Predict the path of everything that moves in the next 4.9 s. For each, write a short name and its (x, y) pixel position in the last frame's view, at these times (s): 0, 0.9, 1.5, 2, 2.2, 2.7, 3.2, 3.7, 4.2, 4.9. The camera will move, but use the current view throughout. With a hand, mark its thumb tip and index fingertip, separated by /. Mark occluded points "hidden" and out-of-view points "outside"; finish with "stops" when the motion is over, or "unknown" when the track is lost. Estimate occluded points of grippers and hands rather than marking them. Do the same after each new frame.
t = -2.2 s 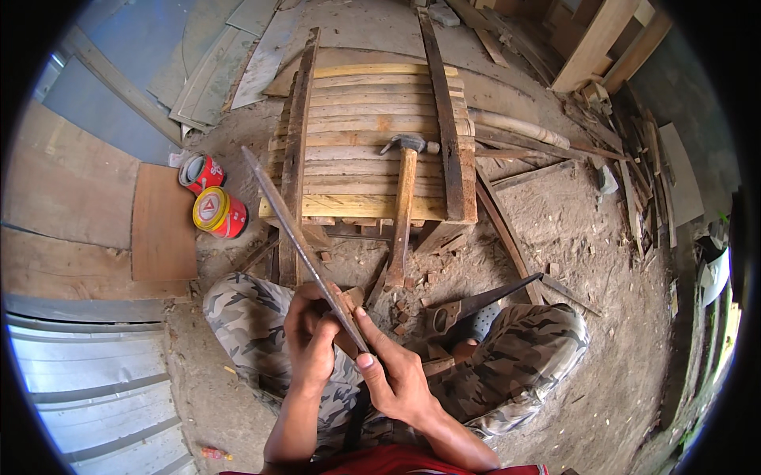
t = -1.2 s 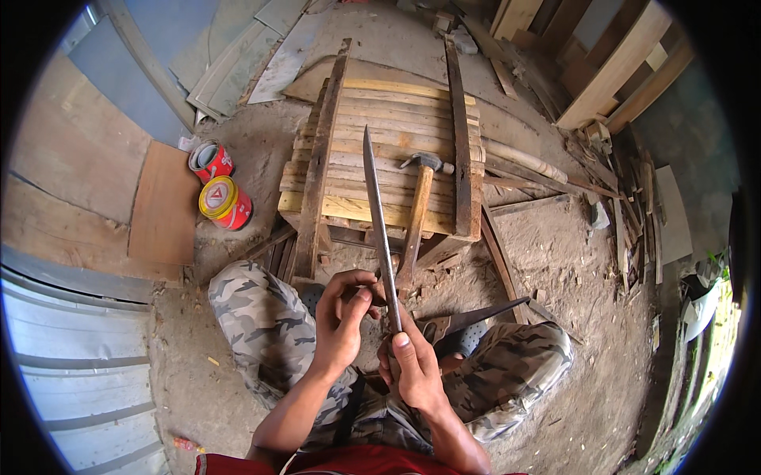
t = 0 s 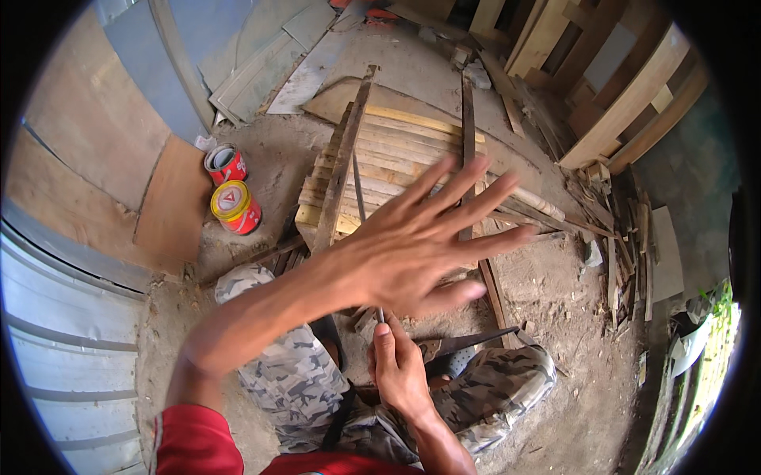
long machete with wooden handle: (361, 214) (360, 202) (356, 215) (350, 213) (344, 214) (340, 215) (385, 313) (368, 277) (379, 289) (377, 282)
small brown wood block: hidden hidden hidden hidden hidden hidden hidden (339, 315) (349, 310) (364, 308)
left hand: (466, 284)/(512, 233) (465, 285)/(505, 226) (458, 276)/(493, 223) (450, 269)/(485, 214) (454, 278)/(493, 219) (437, 266)/(472, 212) (454, 268)/(491, 181) (363, 301)/(354, 305) (356, 303)/(349, 303) (364, 302)/(356, 302)
right hand: (376, 327)/(378, 308) (381, 332)/(382, 311) (379, 327)/(381, 309) (374, 329)/(375, 308) (376, 330)/(380, 307) (371, 333)/(374, 307) (386, 332)/(389, 310) (377, 342)/(383, 311) (393, 337)/(368, 324) (383, 363)/(388, 332)

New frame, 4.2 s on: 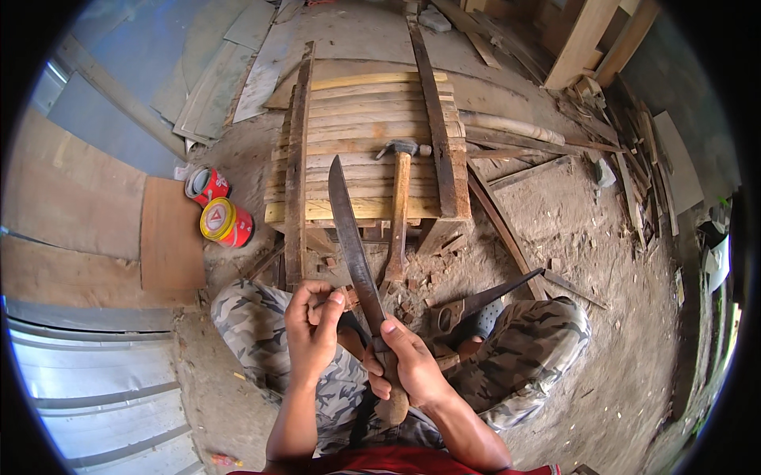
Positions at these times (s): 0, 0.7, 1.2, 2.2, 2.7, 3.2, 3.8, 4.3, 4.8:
long machete with wooden handle: (360, 273) (357, 265) (356, 262) (347, 267) (379, 244) (377, 241) (363, 253) (348, 271) (364, 255)
small brown wood block: (334, 303) (349, 297) (348, 302) (332, 307) (357, 290) (354, 288) (351, 292) (338, 297) (337, 289)
right hand: (385, 323)/(359, 312) (382, 353)/(385, 315) (386, 347)/(372, 352) (381, 348)/(373, 352) (393, 349)/(376, 352) (394, 348)/(377, 347) (388, 341)/(375, 348) (377, 340)/(368, 352) (361, 342)/(369, 331)

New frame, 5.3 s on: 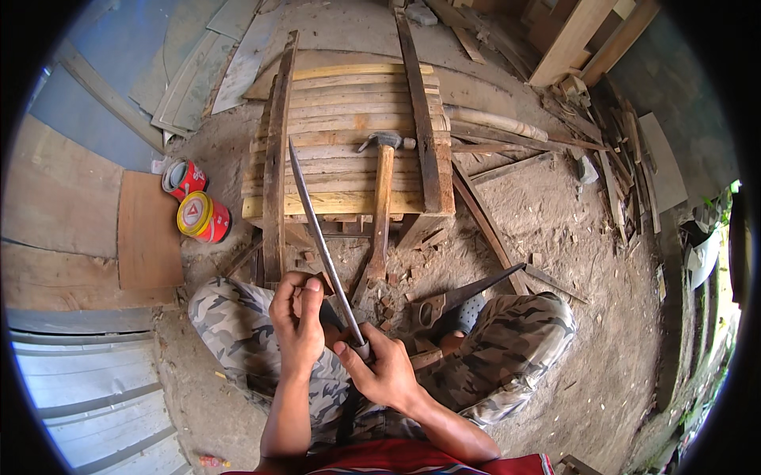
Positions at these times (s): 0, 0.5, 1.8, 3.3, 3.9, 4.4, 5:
long machete with wooden handle: (327, 259) (352, 242) (350, 242) (355, 242) (340, 259) (346, 260) (370, 245)
small brown wood block: (321, 284) (327, 286) (325, 287) (330, 283) (330, 280) (321, 289) (321, 309)
left hand: (316, 281)/(317, 290) (315, 280)/(314, 289) (308, 281)/(310, 291) (321, 276)/(322, 286) (321, 276)/(321, 285) (308, 283)/(310, 293) (329, 298)/(325, 303)
right hand: (340, 350)/(347, 339) (341, 345)/(349, 343) (338, 350)/(347, 340) (348, 349)/(356, 345) (342, 346)/(351, 339) (345, 346)/(355, 341) (346, 342)/(365, 306)

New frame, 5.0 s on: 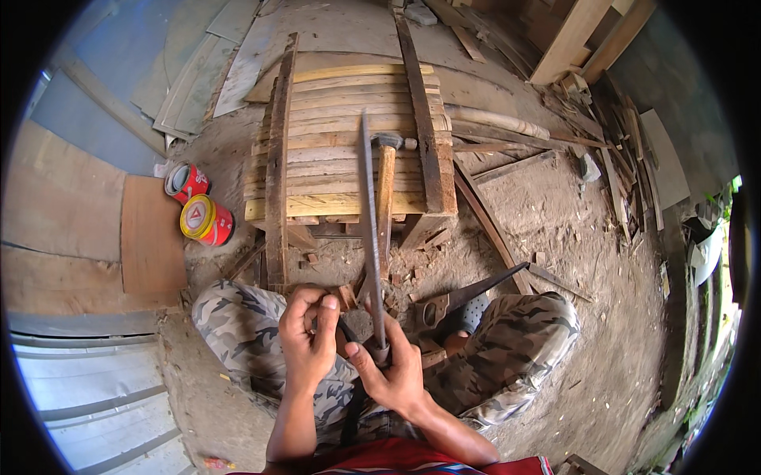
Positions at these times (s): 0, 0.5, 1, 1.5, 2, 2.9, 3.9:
long machete with wooden handle: (372, 247) (371, 240) (340, 248) (397, 248) (419, 224) (403, 245) (313, 288)
small brown wood block: (323, 311) (345, 336) (341, 330) (323, 240) (383, 215) (340, 241) (353, 316)
left hand: (332, 300)/(328, 305) (352, 335)/(348, 323) (346, 343)/(334, 333) (330, 259)/(316, 241) (397, 236)/(381, 195) (351, 256)/(333, 214) (356, 338)/(349, 303)
right hand: (349, 344)/(367, 307) (349, 337)/(364, 298) (344, 346)/(351, 305) (376, 330)/(388, 290) (390, 308)/(403, 271) (388, 327)/(400, 290) (365, 375)/(367, 325)

